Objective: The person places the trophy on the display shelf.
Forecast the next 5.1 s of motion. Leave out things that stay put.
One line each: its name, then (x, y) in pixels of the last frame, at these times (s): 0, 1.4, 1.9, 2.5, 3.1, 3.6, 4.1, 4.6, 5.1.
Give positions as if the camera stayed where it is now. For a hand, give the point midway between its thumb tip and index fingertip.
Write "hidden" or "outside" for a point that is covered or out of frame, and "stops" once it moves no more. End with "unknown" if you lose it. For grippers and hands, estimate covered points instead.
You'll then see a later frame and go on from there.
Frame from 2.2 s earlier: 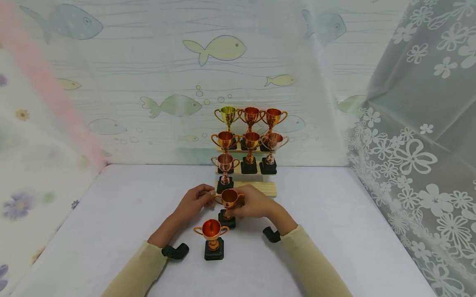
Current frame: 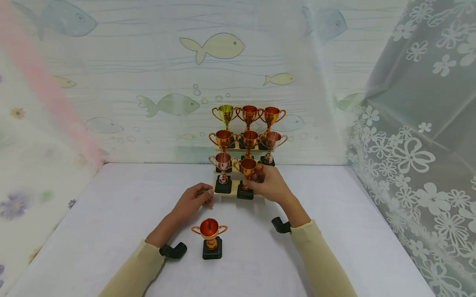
small orange-gold trophy with red interior: (211, 238) (211, 238) (211, 238) (211, 238) (211, 238) (211, 238) (211, 241) (219, 236) (235, 221)
right hand: (244, 181) (244, 177) (246, 177) (252, 175) (239, 187) (220, 227) (209, 245) (215, 238) (230, 223)

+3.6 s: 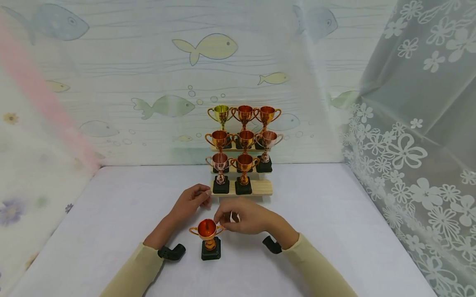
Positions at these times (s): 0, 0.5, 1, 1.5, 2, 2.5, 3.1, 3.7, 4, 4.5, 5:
small orange-gold trophy with red interior: (209, 239) (210, 240) (217, 234) (233, 220) (248, 201) (263, 183) (269, 176) (267, 176) (265, 175) stops
right hand: (217, 226) (207, 244) (212, 237) (227, 222) (244, 202) (259, 185) (265, 177) stops

